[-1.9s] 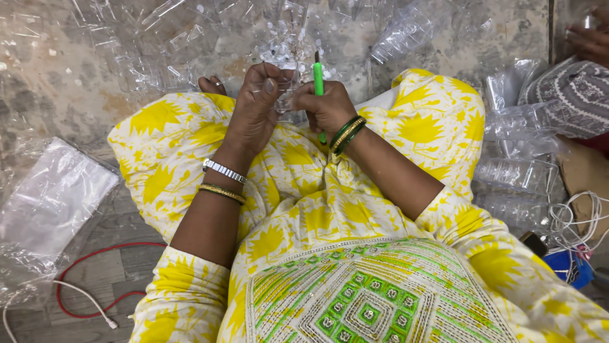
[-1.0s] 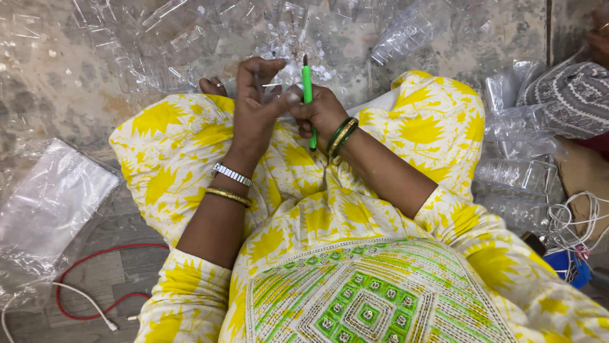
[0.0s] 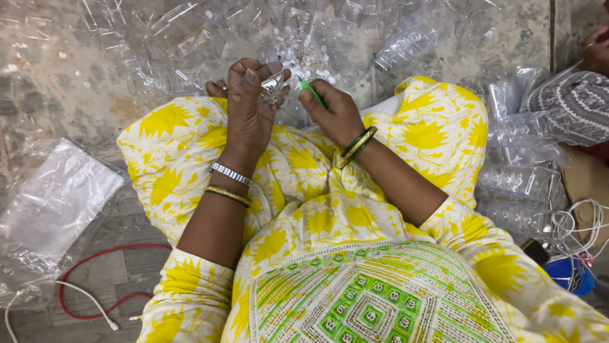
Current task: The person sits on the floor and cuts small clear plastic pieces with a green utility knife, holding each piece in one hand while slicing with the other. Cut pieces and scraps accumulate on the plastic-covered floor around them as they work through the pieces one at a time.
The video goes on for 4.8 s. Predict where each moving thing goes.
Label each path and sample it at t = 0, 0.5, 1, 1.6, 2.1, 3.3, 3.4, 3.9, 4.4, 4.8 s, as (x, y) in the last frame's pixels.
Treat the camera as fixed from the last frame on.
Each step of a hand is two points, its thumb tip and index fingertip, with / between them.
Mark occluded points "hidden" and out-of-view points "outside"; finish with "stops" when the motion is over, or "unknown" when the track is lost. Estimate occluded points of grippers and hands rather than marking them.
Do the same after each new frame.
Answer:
green utility knife: (312, 93) (301, 104) (307, 104) (304, 109) (305, 108) (325, 97) (329, 95) (308, 99) (324, 99) (308, 95)
small clear plastic cup-shaped piece: (272, 88) (272, 91) (270, 95) (270, 97) (270, 94) (283, 99) (289, 100) (277, 98) (288, 98) (273, 89)
left hand: (250, 75)/(254, 64) (246, 76)/(250, 66) (273, 85)/(258, 63) (277, 86)/(262, 67) (272, 84)/(260, 67) (277, 85)/(273, 66) (279, 92)/(277, 70) (274, 80)/(261, 70) (275, 83)/(285, 66) (237, 65)/(275, 59)
right hand: (299, 97)/(303, 100) (283, 109)/(304, 113) (282, 125)/(314, 110) (281, 127)/(315, 116) (278, 125)/(310, 120) (303, 101)/(298, 98) (305, 100)/(301, 98) (285, 110)/(292, 92) (304, 102)/(297, 104) (309, 97)/(299, 89)

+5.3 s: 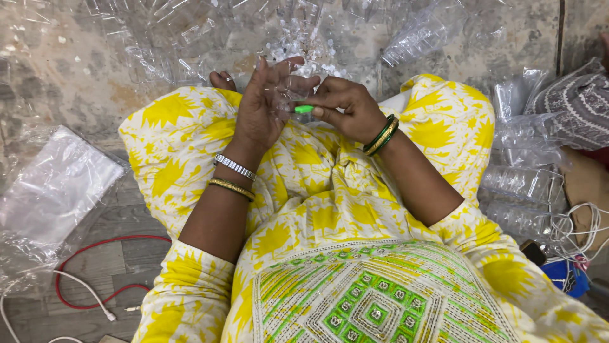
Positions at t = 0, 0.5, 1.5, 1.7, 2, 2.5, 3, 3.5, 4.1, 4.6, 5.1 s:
green utility knife: (307, 110) (316, 94) (430, 40) (461, 30) (448, 39) (387, 65) (383, 66) (364, 70) (347, 91) (341, 92) (342, 86)
small clear plastic cup-shaped piece: (282, 96) (276, 82) (404, 34) (438, 28) hidden hidden hidden hidden hidden hidden hidden
small clear plastic cup-shaped piece: hidden hidden hidden hidden hidden hidden (215, 52) (252, 44) (298, 70) (297, 65) (299, 76)
left hand: (257, 61)/(300, 61) (244, 57)/(295, 62) (273, 72)/(285, 84) (269, 71)/(279, 77) (239, 56)/(243, 57) (207, 41)/(146, 31) (228, 53)/(211, 45) (252, 69)/(237, 25) (287, 81)/(275, 40) (288, 86)/(283, 58) (296, 97)/(294, 66)
right hand: (313, 115)/(302, 102) (307, 105)/(304, 86) (412, 36)/(413, 35) (454, 32)/(460, 23) (418, 33)/(427, 24) (370, 53)/(368, 54) (365, 56)/(362, 55) (344, 68)/(341, 59) (334, 76)/(321, 67) (322, 85)/(317, 83) (323, 80)/(316, 79)

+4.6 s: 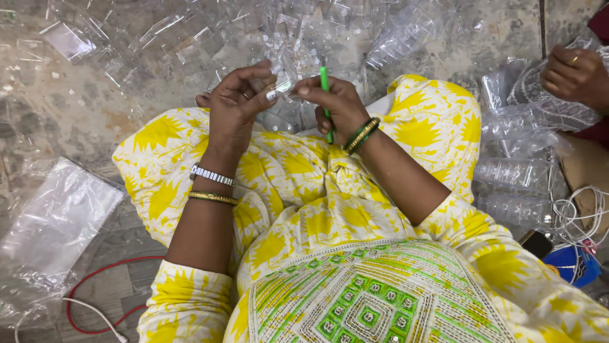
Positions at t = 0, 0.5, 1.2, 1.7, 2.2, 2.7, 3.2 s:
green utility knife: (326, 100) (328, 94) (298, 112) (283, 119) (277, 115) (286, 120) (294, 112)
small clear plastic cup-shaped piece: (281, 78) (284, 89) (266, 98) (258, 96) stops
left hand: (274, 99)/(266, 73) (283, 109)/(277, 80) (246, 90)/(262, 51) (233, 66)/(257, 56) (250, 74)/(246, 59) (237, 70)/(241, 68) (238, 71)/(234, 69)
right hand: (307, 95)/(302, 94) (308, 90)/(301, 90) (301, 112)/(298, 109) (285, 112)/(296, 125) (274, 124)/(299, 133) (265, 128)/(297, 132) (270, 131)/(304, 127)

